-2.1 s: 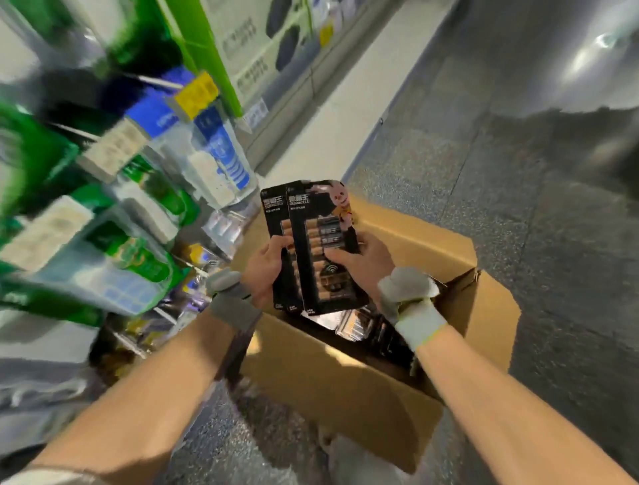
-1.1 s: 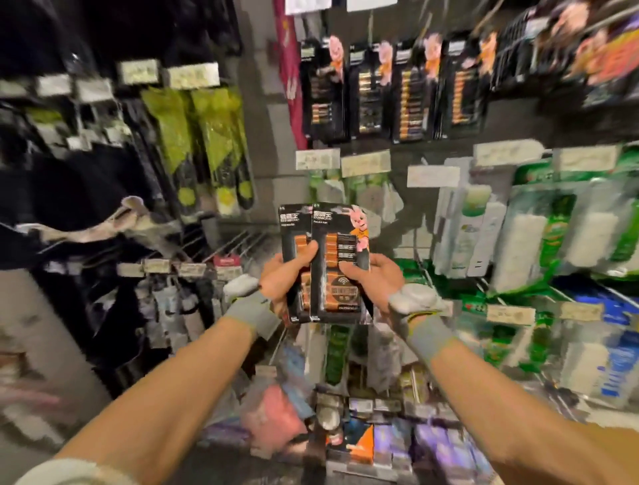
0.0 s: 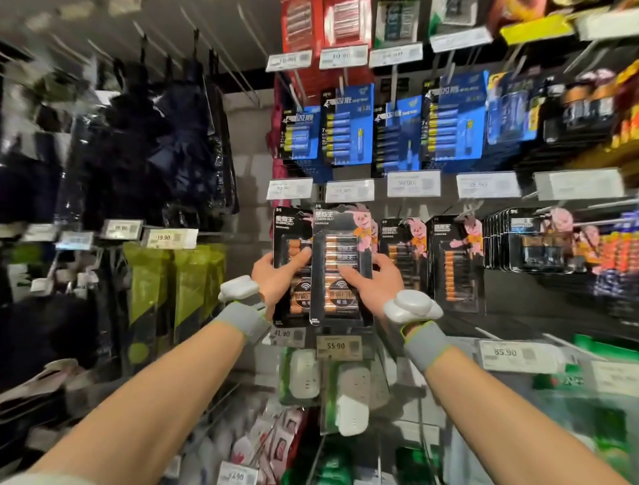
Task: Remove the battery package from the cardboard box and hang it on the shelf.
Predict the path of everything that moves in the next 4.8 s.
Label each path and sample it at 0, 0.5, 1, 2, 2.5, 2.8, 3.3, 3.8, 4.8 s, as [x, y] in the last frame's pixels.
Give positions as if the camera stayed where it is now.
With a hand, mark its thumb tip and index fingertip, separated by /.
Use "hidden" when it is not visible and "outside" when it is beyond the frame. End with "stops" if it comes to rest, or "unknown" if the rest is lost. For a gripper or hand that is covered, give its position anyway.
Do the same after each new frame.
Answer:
black Duracell battery pack with round emblem: [341, 265] [348, 262] [349, 261] [355, 262] [368, 256] [368, 256] [368, 256] hidden hidden
black Duracell battery pack with round emblem: [296, 266] [299, 261] [298, 264] [312, 267] [322, 272] [326, 273] [339, 277] [341, 268] [354, 262]
left hand: [310, 250]/[301, 255] [309, 250]/[298, 253] [304, 249]/[298, 253] [319, 253]/[314, 257] [328, 256]/[322, 263] [335, 259]/[329, 264] [332, 259]/[327, 260] [316, 261]/[314, 259] [306, 258]/[302, 254]
right hand: [337, 265]/[356, 261] [346, 260]/[368, 256] [348, 260]/[376, 256] [355, 268]/[383, 266] [332, 268]/[342, 279] [329, 276]/[346, 275] [341, 278]/[357, 290] [342, 266]/[358, 262] [356, 262]/[371, 262]

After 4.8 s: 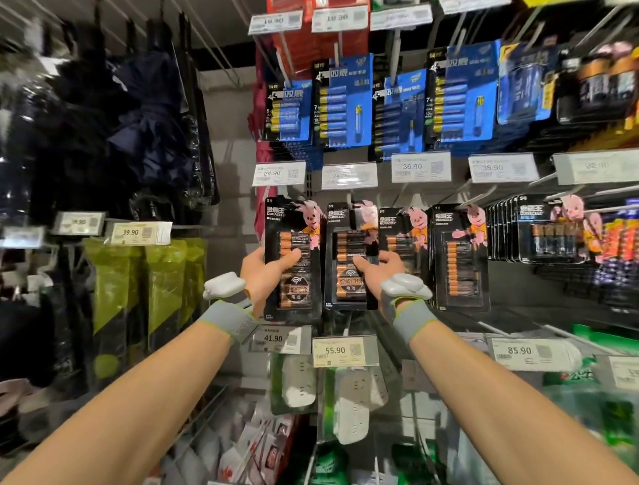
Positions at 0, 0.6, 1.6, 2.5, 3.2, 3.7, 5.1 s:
black Duracell battery pack with round emblem: [351, 256] [353, 260] [367, 249] hidden hidden hidden hidden
black Duracell battery pack with round emblem: [294, 260] [308, 260] [327, 266] [335, 262] [343, 253] [345, 256] [352, 254]
left hand: [299, 252]/[295, 248] [312, 254]/[308, 250] [329, 260]/[325, 254] [337, 257]/[328, 250] [344, 248]/[338, 240] [345, 250]/[339, 240] [351, 256]/[327, 246]
right hand: [354, 256]/[369, 255] [345, 261]/[365, 263] [353, 255]/[352, 268] [347, 259]/[354, 258] [356, 252]/[359, 253] [360, 252]/[361, 252] [360, 251]/[365, 252]

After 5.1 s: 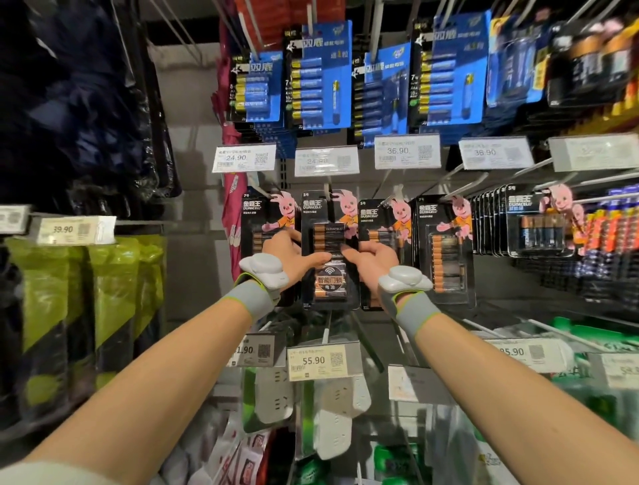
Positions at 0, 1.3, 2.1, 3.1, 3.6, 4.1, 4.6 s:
left hand: [330, 252]/[303, 241] [309, 273]/[299, 270] outside outside outside outside outside
right hand: [340, 247]/[345, 247] [348, 275]/[362, 266] outside unknown

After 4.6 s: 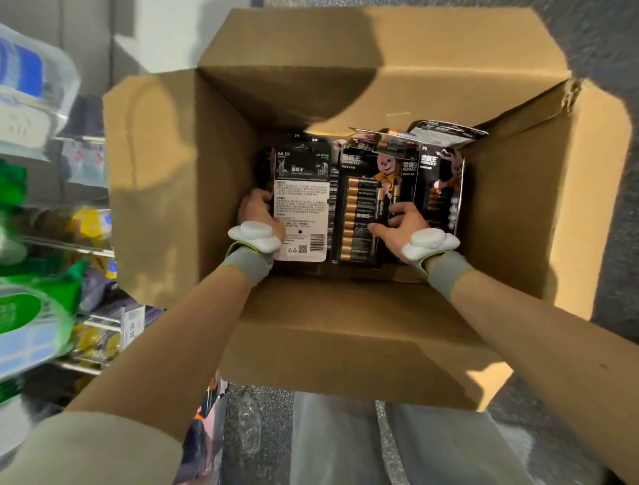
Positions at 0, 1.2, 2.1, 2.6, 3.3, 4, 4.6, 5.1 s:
large black Duracell AA battery multipack: [364, 209] [366, 210] [360, 210] [356, 214] [373, 211] [250, 195] outside hidden
black Duracell AAA battery pack: hidden [292, 203] [301, 206] [303, 207] [306, 214] [161, 247] outside hidden
black Duracell battery pack with white back label: [302, 205] [323, 221] hidden hidden hidden hidden hidden hidden
left hand: [275, 216]/[268, 196] [286, 219]/[275, 199] [299, 224]/[272, 199] [304, 214]/[273, 198] [307, 229]/[294, 212] [176, 277]/[163, 244] outside unknown
right hand: [368, 222]/[388, 208] [370, 224]/[382, 213] [347, 224]/[382, 210] [353, 216]/[389, 210] [371, 207]/[387, 202] [222, 172]/[249, 179] unknown

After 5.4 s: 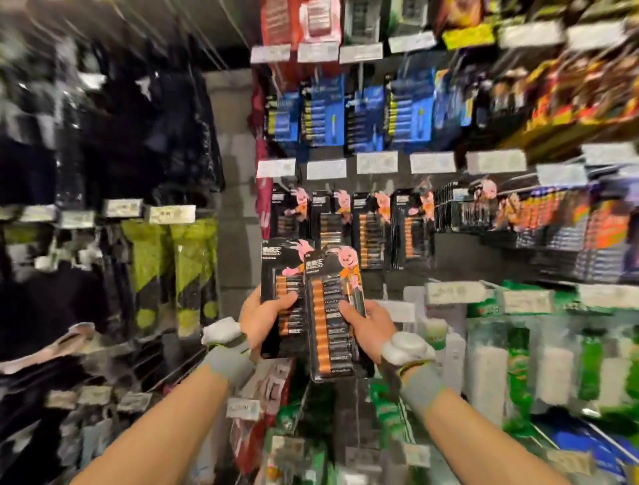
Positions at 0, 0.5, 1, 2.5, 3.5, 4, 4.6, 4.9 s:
large black Duracell AA battery multipack: [337, 313] [377, 243] [381, 227] [371, 226] [375, 227] [377, 220] stops
black Duracell AAA battery pack: [286, 299] [338, 234] [341, 225] [344, 220] [350, 222] [364, 226] [387, 226] [383, 225]
left hand: [299, 295]/[293, 285] [349, 230]/[340, 224] [349, 223]/[338, 218] [350, 220]/[343, 212] [355, 222]/[348, 215] [371, 225]/[357, 220] [360, 225]/[356, 222] [352, 225]/[347, 223]
right hand: [341, 300]/[343, 306] [386, 228]/[389, 235] [396, 213]/[404, 213] [380, 216]/[392, 221] [381, 224]/[398, 226] [371, 216]/[371, 228] [391, 216]/[393, 221] [386, 217]/[390, 220]

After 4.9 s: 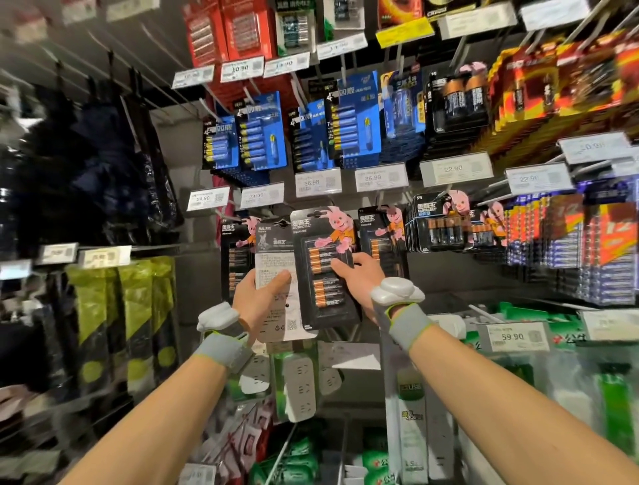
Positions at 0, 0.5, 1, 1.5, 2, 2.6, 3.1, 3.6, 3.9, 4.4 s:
black Duracell AAA battery pack: [326, 268] [283, 286] [203, 267] [211, 262] [219, 263] stops
black Duracell battery pack with white back label: [279, 282] [227, 305] [162, 293] [175, 287] [188, 279] [228, 280] [295, 300] [294, 307] [272, 294] [268, 267]
left hand: [289, 271]/[284, 268] [239, 294]/[230, 288] [170, 286]/[165, 278] [179, 281]/[176, 274] [188, 272]/[189, 268] [220, 266]/[230, 272] [242, 281]/[265, 297] [271, 300]/[275, 296] [251, 289]/[252, 287] [247, 263]/[251, 261]
right hand: [328, 258]/[337, 261] [295, 277]/[302, 278] [228, 259]/[237, 261] [232, 253]/[250, 255] [242, 256]/[263, 258] [227, 276]/[243, 265] [281, 301]/[285, 300] [292, 309]/[299, 299] [277, 296]/[286, 299] [268, 269]/[276, 270]

